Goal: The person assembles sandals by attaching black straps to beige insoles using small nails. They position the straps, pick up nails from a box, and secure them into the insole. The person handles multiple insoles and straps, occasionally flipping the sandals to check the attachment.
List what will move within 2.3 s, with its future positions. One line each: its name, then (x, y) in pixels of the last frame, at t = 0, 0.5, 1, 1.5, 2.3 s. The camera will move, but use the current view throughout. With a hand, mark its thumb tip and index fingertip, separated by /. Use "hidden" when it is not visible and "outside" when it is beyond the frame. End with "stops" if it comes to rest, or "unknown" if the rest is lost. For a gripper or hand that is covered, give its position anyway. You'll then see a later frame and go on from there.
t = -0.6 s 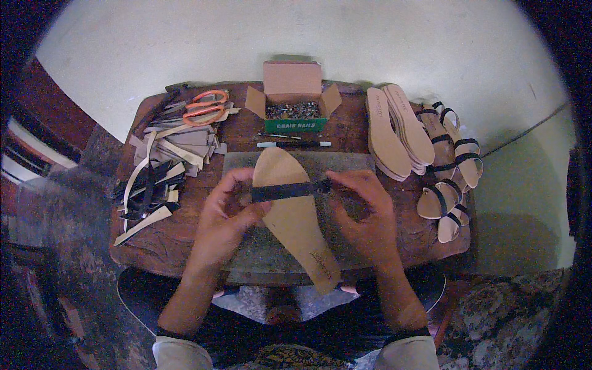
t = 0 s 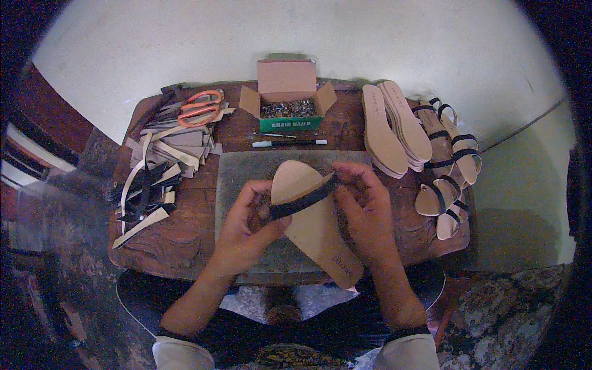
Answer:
beige sandal insole: (315, 225) (318, 231) (305, 247) (300, 246) (290, 217)
black sandal strap: (306, 200) (312, 213) (294, 234) (288, 235) (258, 203)
left hand: (288, 221)/(279, 190) (286, 219)/(283, 193) (289, 221)/(291, 213) (287, 215)/(286, 209) (256, 188)/(262, 183)
right hand: (338, 190)/(337, 169) (328, 202)/(332, 174) (307, 223)/(307, 197) (307, 224)/(302, 205) (323, 180)/(321, 165)

